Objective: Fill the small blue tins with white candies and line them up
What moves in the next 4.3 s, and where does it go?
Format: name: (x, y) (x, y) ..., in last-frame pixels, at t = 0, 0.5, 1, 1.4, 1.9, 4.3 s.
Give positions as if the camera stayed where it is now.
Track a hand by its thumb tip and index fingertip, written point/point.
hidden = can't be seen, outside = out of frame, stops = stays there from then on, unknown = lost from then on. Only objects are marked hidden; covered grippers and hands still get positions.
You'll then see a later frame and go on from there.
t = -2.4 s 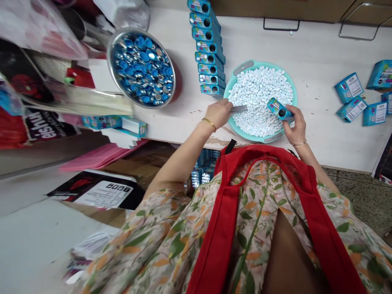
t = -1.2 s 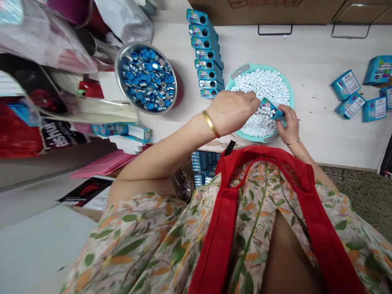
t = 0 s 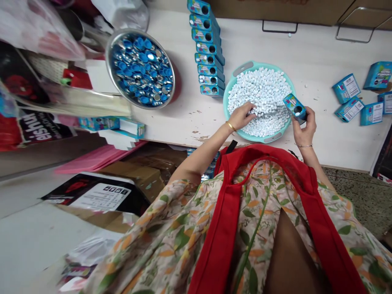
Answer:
metal scoop: (258, 109) (263, 109) (266, 110) (250, 113) (255, 115) (210, 98)
small blue tin: (295, 107) (277, 110) (274, 111) (289, 102) (282, 102) (212, 100)
small blue tin: (346, 88) (346, 88) (346, 88) (346, 88) (346, 88) (327, 89)
left hand: (254, 115)/(256, 110) (251, 112)/(257, 107) (251, 104)/(253, 110) (245, 117)/(247, 114) (256, 118)/(260, 111) (212, 108)/(205, 98)
right hand: (292, 119)/(300, 107) (278, 120)/(279, 108) (275, 121)/(275, 109) (284, 113)/(291, 100) (278, 115)/(286, 100) (315, 93)/(330, 82)

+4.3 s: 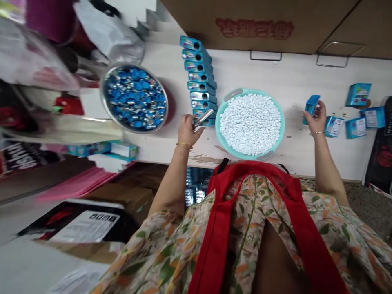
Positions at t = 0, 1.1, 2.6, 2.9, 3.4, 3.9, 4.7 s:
metal scoop: (203, 118) (247, 135) (260, 136) (259, 133) (247, 130) (250, 129) (261, 138)
small blue tin: (205, 122) (203, 131) stops
small blue tin: (312, 107) (303, 133) (270, 136) (267, 134) (277, 131) (285, 131) (267, 135)
left hand: (205, 128)/(197, 119) (248, 137)/(249, 131) (247, 135)/(259, 126) (249, 132)/(251, 128) (243, 133)/(245, 132) (245, 136)/(246, 130) (252, 135)/(252, 137)
right hand: (302, 111)/(315, 100) (304, 139)/(305, 132) (268, 140)/(268, 130) (267, 139)/(267, 128) (277, 139)/(282, 129) (284, 139)/(289, 129) (268, 139)/(268, 129)

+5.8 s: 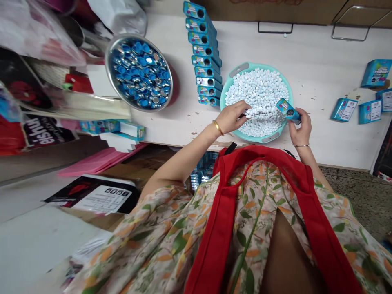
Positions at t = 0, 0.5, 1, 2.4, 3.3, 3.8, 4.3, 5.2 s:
metal scoop: (254, 112) (265, 115) (244, 106) (266, 118) (218, 111) (207, 108) (237, 129) (255, 117)
small blue tin: (288, 111) (274, 114) (276, 113) (272, 118) (228, 117) (209, 111) stops
small blue tin: (344, 109) (344, 109) (344, 109) (344, 109) (347, 107) (319, 103) (302, 123) (290, 130)
left hand: (246, 117)/(251, 112) (252, 110)/(256, 112) (236, 111)/(237, 110) (254, 111)/(256, 116) (223, 125)/(215, 115) (207, 118)/(205, 109) (232, 133)/(232, 132) (259, 116)/(259, 111)
right hand: (288, 121)/(293, 110) (275, 122)/(275, 111) (278, 122)/(279, 111) (270, 122)/(270, 111) (331, 103)/(348, 84) (303, 113)/(331, 97) (325, 116)/(297, 113) (295, 131)/(292, 128)

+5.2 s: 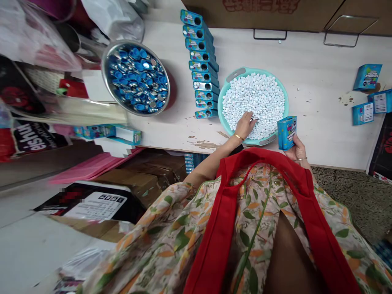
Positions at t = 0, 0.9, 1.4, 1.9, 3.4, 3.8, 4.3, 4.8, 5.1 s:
metal scoop: (252, 119) (259, 116) (260, 118) (254, 114) (251, 114) (255, 114) (263, 117) (243, 116) (254, 116)
small blue tin: (287, 132) (275, 120) (270, 120) (269, 119) (279, 110) (279, 115) (272, 119) (280, 114) (287, 113)
left hand: (257, 119)/(257, 113) (247, 119)/(252, 114) (248, 115)/(249, 115) (245, 115)/(250, 114) (251, 118)/(255, 113) (244, 119)/(249, 113) (248, 111)/(257, 111) (236, 120)/(238, 118) (254, 120)/(258, 116)
right hand: (292, 133)/(289, 130) (274, 127)/(276, 114) (270, 127)/(273, 116) (271, 129)/(276, 117) (280, 123)/(289, 109) (280, 124)/(284, 112) (271, 125)/(272, 114) (282, 124)/(286, 113) (287, 124)/(294, 113)

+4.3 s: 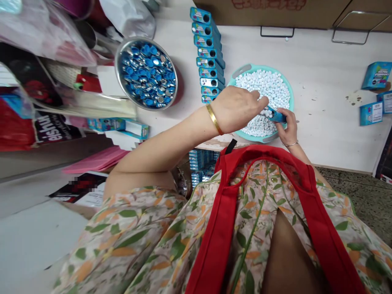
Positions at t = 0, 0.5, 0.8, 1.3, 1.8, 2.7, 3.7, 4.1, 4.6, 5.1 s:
metal scoop: (266, 113) (246, 114) (258, 114) (260, 111) (266, 110) (257, 116) (254, 114) (263, 119) (258, 123) (214, 118)
small blue tin: (276, 114) (284, 112) (292, 111) (281, 112) (275, 113) (292, 110) (270, 116) (264, 124) (255, 124) (212, 123)
left hand: (252, 107)/(261, 107) (240, 118)/(242, 116) (257, 119)/(262, 115) (251, 116)/(254, 110) (252, 107)/(257, 112) (254, 120)/(257, 115) (245, 116)/(251, 111) (255, 127)/(254, 122) (245, 128)/(246, 123) (208, 128)/(208, 122)
right hand: (274, 123)/(276, 111) (285, 122)/(290, 111) (291, 122)/(299, 111) (281, 122)/(285, 111) (275, 122)/(277, 111) (290, 121)/(298, 110) (272, 124)/(273, 114) (282, 117)/(289, 105) (361, 72)/(381, 78) unknown

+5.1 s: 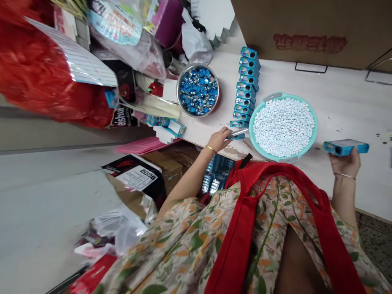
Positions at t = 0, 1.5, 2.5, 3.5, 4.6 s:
metal scoop: (239, 131) (281, 136) (290, 137) (280, 130) (290, 138)
small blue tin: hidden (320, 148) (299, 140) (320, 141) (299, 141)
left hand: (231, 139)/(233, 134) (279, 139)/(283, 135) (278, 133)/(277, 129) (276, 134)/(279, 131) (277, 134)/(280, 135)

